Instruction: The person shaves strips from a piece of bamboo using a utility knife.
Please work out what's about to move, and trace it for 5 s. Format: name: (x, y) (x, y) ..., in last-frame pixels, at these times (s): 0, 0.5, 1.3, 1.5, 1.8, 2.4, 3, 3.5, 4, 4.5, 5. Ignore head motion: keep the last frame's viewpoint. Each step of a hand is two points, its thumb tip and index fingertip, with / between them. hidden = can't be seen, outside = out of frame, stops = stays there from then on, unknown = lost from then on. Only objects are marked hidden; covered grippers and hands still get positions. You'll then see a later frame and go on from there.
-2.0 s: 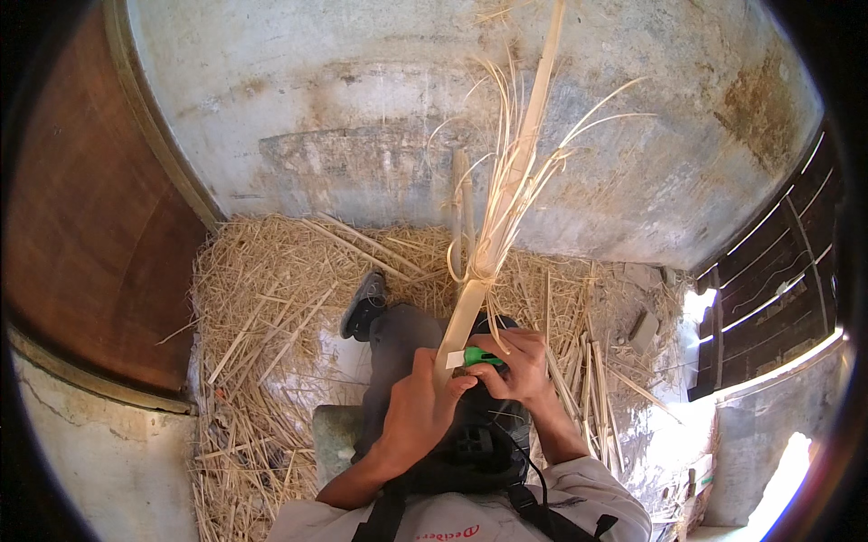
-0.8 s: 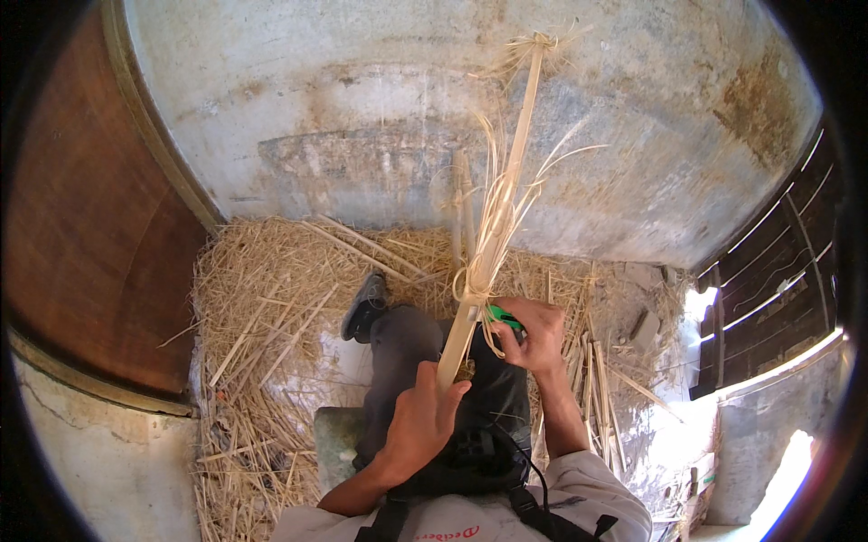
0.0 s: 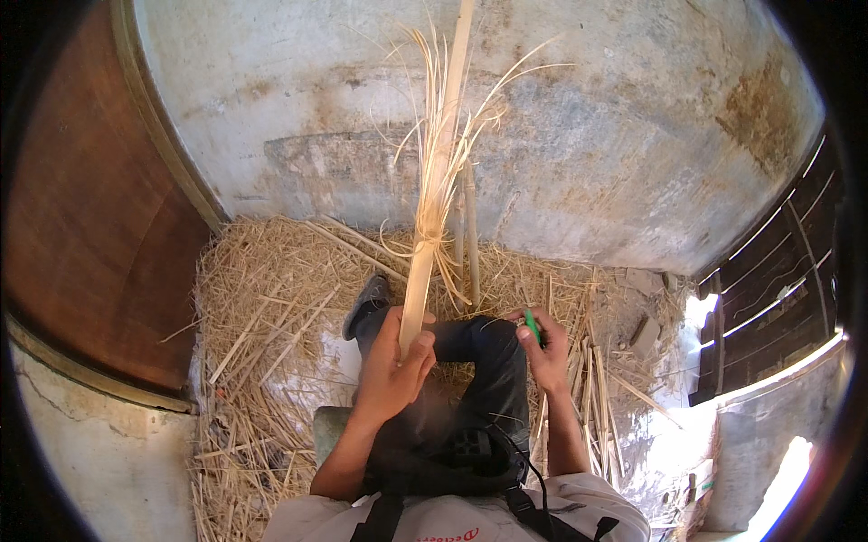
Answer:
bamboo strip with attached shavings: (442, 149) (488, 145) (500, 159) (498, 157) (498, 149) (503, 136) (568, 156) (617, 200) (549, 232) (550, 268) (518, 283)
green utility knife: (532, 327) (550, 307) (512, 309) (508, 314) (508, 324) (591, 268) (629, 201) (651, 222) (592, 238) (569, 275) (558, 306)
left hand: (429, 329)/(429, 323) (439, 328)/(458, 336) (454, 340)/(469, 339) (438, 329)/(460, 349) (435, 333)/(452, 357) (445, 338)/(451, 354) (449, 338)/(443, 339) (369, 257)/(361, 245) (558, 296)/(580, 253) (495, 315)/(480, 276) (487, 349)/(471, 314)
right hand: (515, 329)/(513, 317) (536, 309)/(516, 296) (478, 311)/(480, 287) (473, 314)/(473, 292) (477, 319)/(477, 303) (545, 242)/(550, 209) (574, 171)/(592, 147) (638, 194)/(632, 170) (562, 241)/(547, 203) (547, 286)/(534, 248) (570, 315)/(542, 289)

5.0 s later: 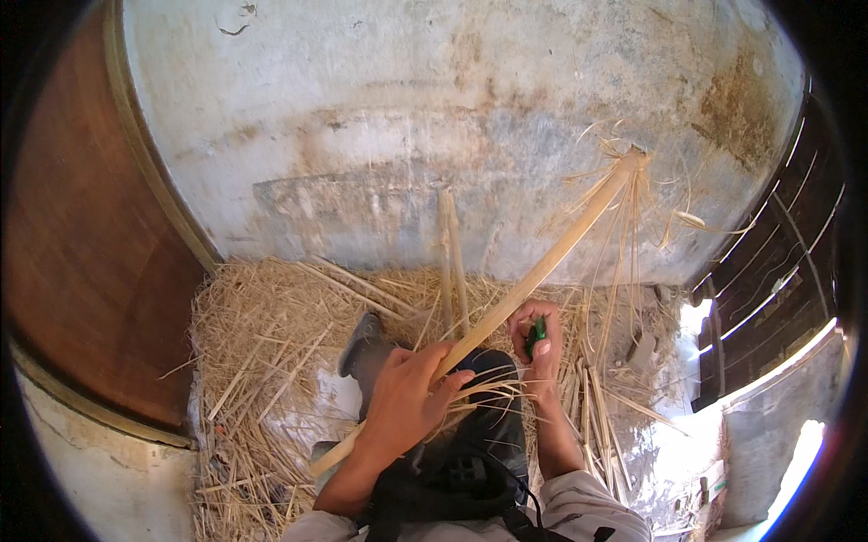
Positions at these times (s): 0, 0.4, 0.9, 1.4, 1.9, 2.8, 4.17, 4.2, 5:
bamboo strip with attached shavings: (495, 316) (492, 326) (494, 333) (489, 334) (474, 338) (457, 389) (475, 341) (475, 341) (468, 356)
green utility knife: (536, 335) (536, 338) (501, 360) (502, 355) (491, 353) (571, 287) (499, 360) (498, 362) (504, 350)
left hand: (469, 380)/(451, 348) (476, 407)/(446, 360) (452, 392)/(449, 366) (446, 395)/(444, 379) (434, 395)/(438, 391) (427, 430)/(424, 422) (438, 404)/(427, 392) (439, 405)/(428, 392) (436, 412)/(430, 400)
right hand: (546, 343)/(520, 319) (518, 354)/(513, 328) (480, 370)/(493, 341) (482, 364)/(494, 336) (475, 361)/(489, 337) (560, 281)/(559, 280) (478, 372)/(480, 345) (477, 374)/(480, 346) (481, 361)/(490, 335)

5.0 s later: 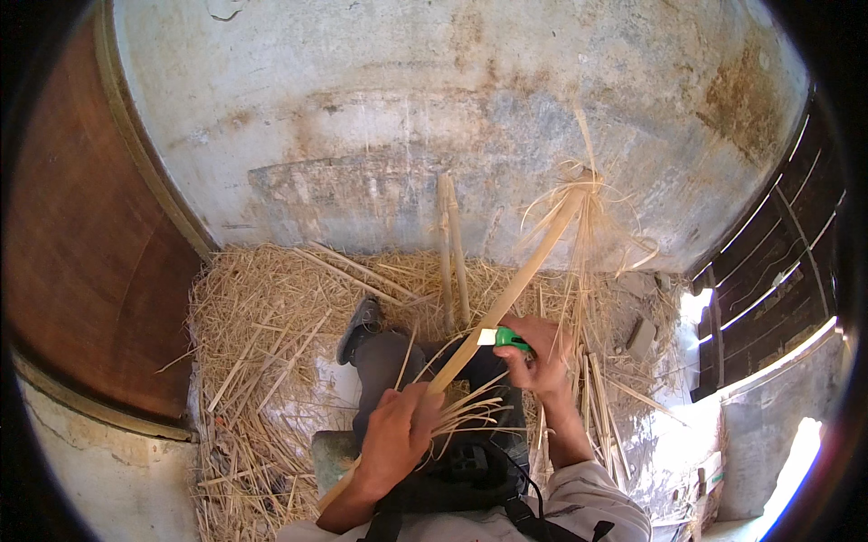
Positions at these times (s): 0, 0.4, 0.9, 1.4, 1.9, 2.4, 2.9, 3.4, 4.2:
bamboo strip with attached shavings: (471, 346) (464, 349) (457, 368) (441, 381) (447, 377) (461, 363) (452, 368) (452, 377) (346, 309)
green utility knife: (509, 339) (505, 334) (545, 292) (561, 291) (550, 305) (496, 348) (502, 320) (535, 276) (559, 329)
left hand: (438, 403)/(431, 390) (429, 402)/(426, 395) (428, 416)/(424, 410) (417, 416)/(420, 415) (422, 409)/(426, 409) (427, 400)/(441, 408) (428, 406)/(437, 414) (426, 417)/(433, 424) (320, 315)/(328, 297)
right hand: (484, 350)/(494, 324) (488, 341)/(496, 317) (534, 298)/(541, 283) (546, 274)/(546, 278) (536, 299)/(542, 290) (484, 354)/(488, 338) (491, 323)/(498, 304) (525, 276)/(530, 269) (541, 336)/(542, 324)

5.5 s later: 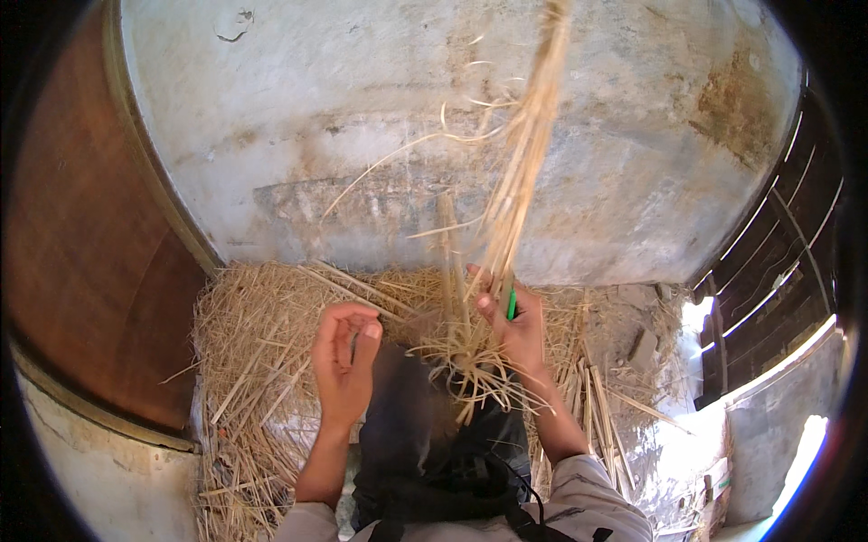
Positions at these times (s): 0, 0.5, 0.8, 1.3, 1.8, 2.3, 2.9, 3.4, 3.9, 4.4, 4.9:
bamboo strip with attached shavings: (515, 203) (521, 263) (526, 290) (511, 294) (501, 287) (499, 278) (490, 280) (481, 290) (480, 342) (459, 309) (486, 296)
green utility knife: (511, 304) (491, 326) (550, 310) (517, 330) (473, 359) (469, 362) (469, 355) (472, 351) (585, 261) (520, 337) (468, 372)
left hand: (388, 335)/(377, 316) (448, 342)/(440, 321) (435, 359)/(433, 341) (442, 364)/(439, 340) (444, 370)/(439, 344) (447, 372)/(439, 341) (442, 372)/(433, 352) (436, 379)/(429, 358) (429, 419)/(422, 404) (417, 392)/(410, 375) (433, 394)/(432, 370)
right hand: (475, 296)/(473, 274) (452, 332)/(452, 306) (511, 301)/(510, 289) (471, 338)/(473, 306) (455, 373)/(470, 345) (454, 372)/(469, 346) (461, 361)/(474, 343) (459, 359)/(473, 340) (575, 259)/(576, 257) (507, 338)/(510, 327) (453, 383)/(464, 360)

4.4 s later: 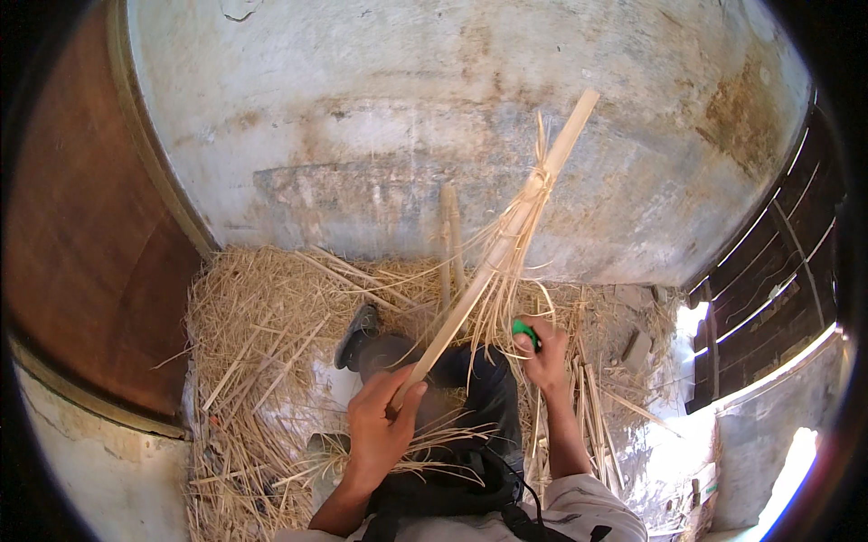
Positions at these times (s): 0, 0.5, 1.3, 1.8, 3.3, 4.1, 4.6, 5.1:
bamboo strip with attached shavings: (468, 301) (497, 290) (484, 331) (465, 336) (471, 296) (463, 333) (478, 303) (488, 305)
green utility knife: (525, 332) (474, 366) (550, 286) (537, 265) (479, 335) (546, 272) (462, 365) (499, 338)
left hand: (422, 384)/(416, 366) (439, 387)/(438, 363) (434, 407)/(435, 392) (419, 403)/(417, 392) (424, 392)/(432, 384) (415, 403)/(408, 395) (432, 387)/(422, 370) (435, 395)/(435, 380)
right hand: (512, 333)/(515, 322) (458, 376)/(470, 353) (538, 279)/(543, 269) (533, 267)/(526, 266) (469, 345)/(476, 322) (532, 266)/(529, 259) (447, 376)/(458, 347) (481, 344)/(490, 327)

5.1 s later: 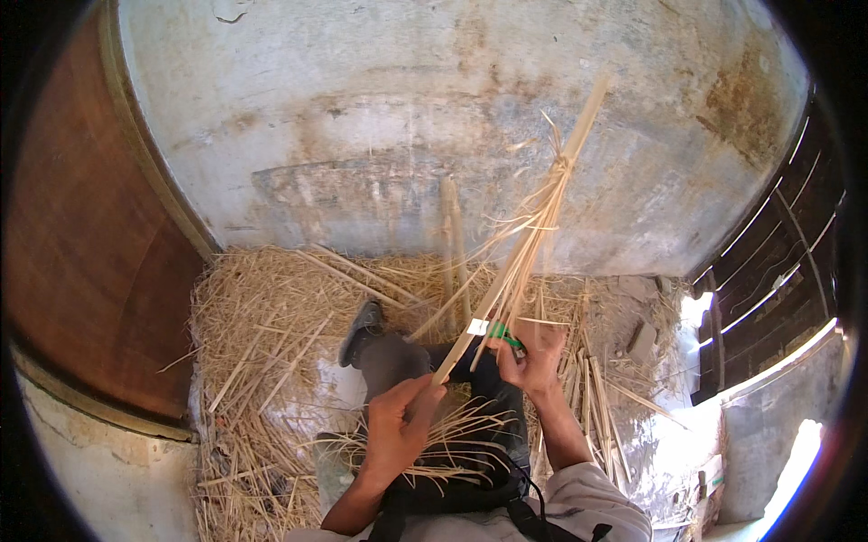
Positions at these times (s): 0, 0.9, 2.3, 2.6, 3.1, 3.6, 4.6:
bamboo strip with attached shavings: (488, 301) (467, 343) (517, 294) (517, 293) (516, 296) (491, 342) (505, 303)
green utility knife: (500, 333) hidden (488, 355) (493, 351) (502, 347) (591, 265) (479, 360)
left hand: (437, 392)/(437, 378) (420, 411)/(415, 412) (440, 384)/(440, 358) (441, 387)/(441, 360) (437, 393)/(441, 364) (429, 421)/(431, 396) (436, 384)/(426, 367)
right hand: (482, 340)/(491, 323) (540, 265)/(536, 257) (471, 362)/(485, 340) (482, 358)/(492, 341) (483, 352)/(498, 333) (582, 258)/(583, 253) (457, 369)/(471, 344)

